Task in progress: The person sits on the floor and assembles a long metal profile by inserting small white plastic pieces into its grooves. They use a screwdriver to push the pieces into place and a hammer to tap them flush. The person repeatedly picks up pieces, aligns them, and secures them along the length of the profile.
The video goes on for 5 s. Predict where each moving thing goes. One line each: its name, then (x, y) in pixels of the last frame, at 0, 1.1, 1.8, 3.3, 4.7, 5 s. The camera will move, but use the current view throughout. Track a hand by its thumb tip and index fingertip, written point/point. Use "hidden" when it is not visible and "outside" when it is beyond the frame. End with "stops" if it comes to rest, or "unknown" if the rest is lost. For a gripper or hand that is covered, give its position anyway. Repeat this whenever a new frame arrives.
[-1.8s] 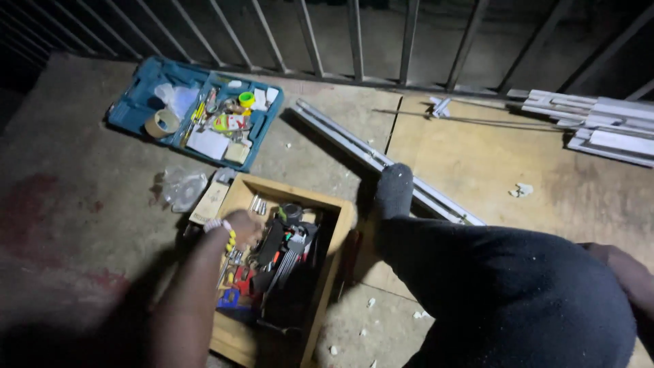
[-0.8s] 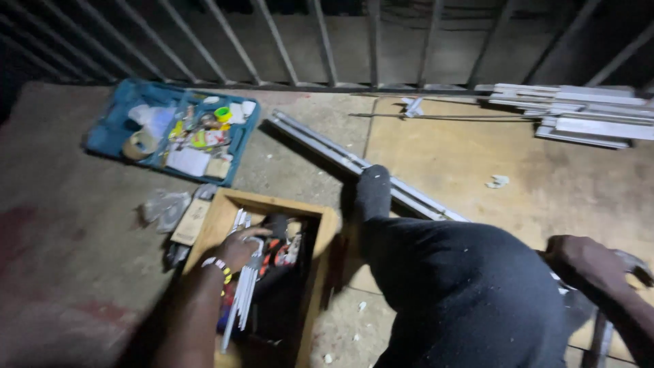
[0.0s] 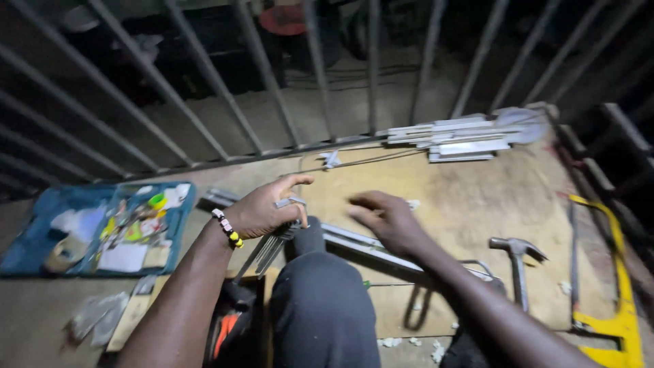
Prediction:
hex key set in black holder: (272, 243) (274, 272) (244, 251) (273, 240) (282, 245) (292, 253)
long silver hex key: hidden (443, 204) (338, 180) (312, 165) (313, 223) hidden
left hand: (297, 215)/(313, 181) (306, 227)/(318, 232) (224, 225)/(290, 214) (269, 189)/(289, 159) (292, 203)/(314, 213) (324, 193)/(332, 170)
right hand: (352, 213)/(349, 205) (479, 156)/(472, 159) (394, 118)/(379, 124) (333, 107)/(334, 111) (328, 231)/(333, 220) (314, 220)/(326, 217)

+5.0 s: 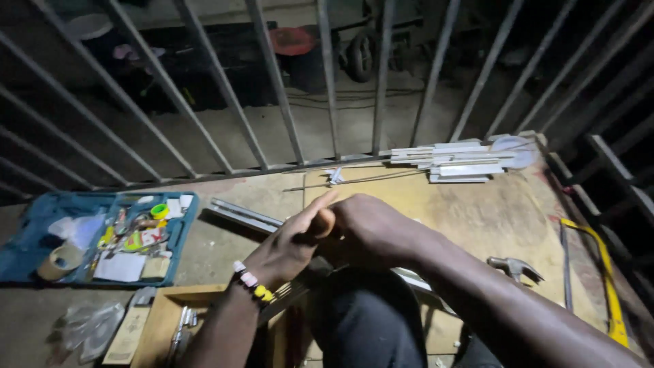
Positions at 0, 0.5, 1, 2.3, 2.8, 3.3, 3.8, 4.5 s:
hex key set in black holder: (305, 276) (311, 266) (272, 307) hidden hidden hidden hidden hidden
large silver hex key: hidden (331, 235) (326, 245) (406, 272) (398, 279) (394, 274) (402, 275) hidden
long silver hex key: (467, 282) (467, 282) (467, 282) (467, 282) (467, 282) (439, 279) hidden hidden
left hand: (339, 217)/(340, 192) (330, 256)/(320, 264) (299, 289)/(286, 293) (356, 234)/(356, 233) (382, 244)/(367, 258) (364, 286)/(356, 286) (380, 284)/(373, 289) (384, 269)/(377, 271)
right hand: (326, 242)/(336, 239) (338, 217)/(342, 228) (353, 201)/(365, 221) (400, 262)/(414, 274) (394, 287)/(405, 270) (448, 285)/(454, 290) (427, 296)/(428, 300) (429, 307)/(431, 305)

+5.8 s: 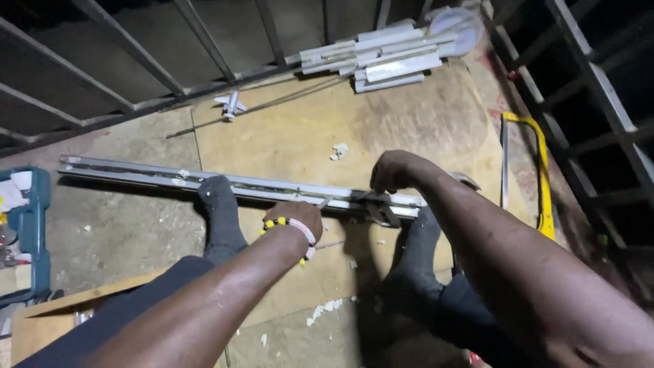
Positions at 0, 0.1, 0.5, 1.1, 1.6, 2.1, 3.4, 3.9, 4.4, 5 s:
large silver hex key: (321, 205) (319, 212) (332, 258) (361, 307) (361, 307) (361, 307) (361, 307) (361, 307) (369, 286) (350, 207)
long silver hex key: (366, 196) (367, 198) (366, 200) (374, 197) (373, 200) (371, 205) (374, 192) (384, 189) stops
green-handled screwdriver: (319, 248) (319, 248) (319, 248) (302, 260) (311, 204) hidden (318, 215) (301, 204) (301, 203) (298, 197)
left hand: (309, 221)/(302, 227) (304, 229)/(296, 233) (318, 282)/(313, 276) (288, 267)/(284, 251) (293, 204)/(292, 204) (294, 192)/(294, 190) (315, 220)/(308, 230) (319, 220)/(311, 224) (320, 221)/(315, 224) (323, 214)/(319, 217)
right hand: (379, 195)/(377, 190) (379, 196)/(376, 191) (376, 198)/(372, 192) (381, 201)/(378, 194) (382, 201)/(378, 193) (378, 203)/(377, 195) (364, 184)/(372, 181) (420, 140)/(422, 142) (361, 301)/(376, 295) (378, 226)/(376, 223)

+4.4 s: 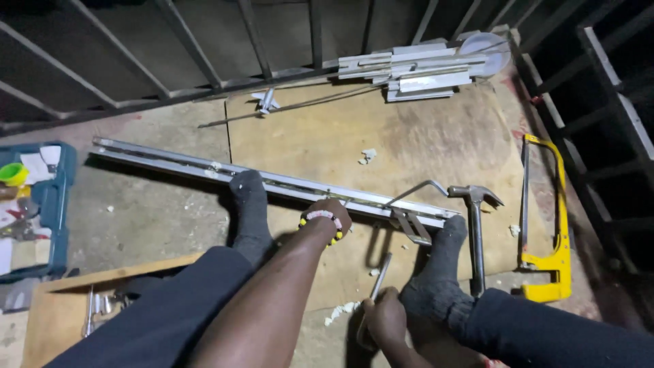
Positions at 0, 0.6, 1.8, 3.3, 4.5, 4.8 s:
large silver hex key: (376, 288) (372, 207) (363, 191) (349, 194) (342, 224) (338, 220)
long silver hex key: (414, 190) (414, 190) (414, 190) (414, 190) (381, 197) (380, 186)
left hand: (335, 220)/(329, 223) (340, 213)/(334, 216) (333, 205)/(332, 209) (360, 195)/(356, 200) (342, 214)/(344, 207) (341, 214)/(340, 206)
right hand: (367, 302)/(381, 298) (395, 228)/(392, 226) (383, 191)/(387, 188) (356, 190)/(363, 198) (400, 176)/(386, 180) (377, 180)/(380, 175)

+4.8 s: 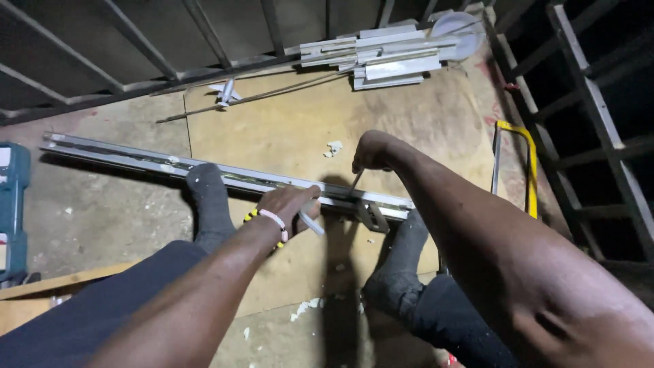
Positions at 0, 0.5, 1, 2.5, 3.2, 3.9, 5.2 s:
large silver hex key: (310, 218) (315, 189) (315, 184) (324, 197) (339, 192) (325, 197) (348, 224)
long silver hex key: (357, 180) (353, 189) hidden hidden hidden (325, 198) (362, 204)
left hand: (314, 211)/(314, 203) (324, 182)/(319, 195) (322, 188)/(314, 190) (343, 185)/(336, 182) (344, 196)/(338, 195) (307, 210)/(308, 191) (351, 207)/(348, 216)
right hand: (357, 173)/(360, 168) (353, 178)/(361, 178) (353, 192)/(359, 196) (327, 187)/(339, 192) (287, 144)/(329, 121) (333, 185)/(347, 184) (367, 194)/(372, 194)

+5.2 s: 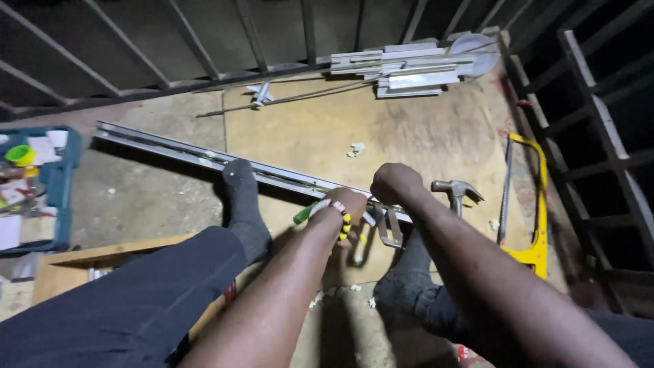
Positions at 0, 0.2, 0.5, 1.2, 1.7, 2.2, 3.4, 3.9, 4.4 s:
large silver hex key: (360, 215) (353, 218) (314, 219) hidden hidden (325, 202) (315, 187) (327, 168) hidden
long silver hex key: (372, 198) (363, 200) hidden hidden hidden hidden (369, 184) (373, 179) (383, 175)
left hand: (364, 198)/(359, 208) (357, 204)/(361, 208) (329, 215)/(335, 214) (319, 184)/(316, 187) (330, 171)/(331, 168) (349, 226)/(349, 220) (348, 170)/(343, 188) (360, 176)/(346, 190) (359, 171)/(349, 190)
right hand: (377, 190)/(380, 191) (365, 193)/(372, 192) (364, 183)/(365, 186) (368, 179)/(370, 179) (362, 177)/(370, 181) (367, 159)/(367, 164) (371, 151)/(371, 170) (384, 133)/(384, 159) (306, 155)/(325, 143)

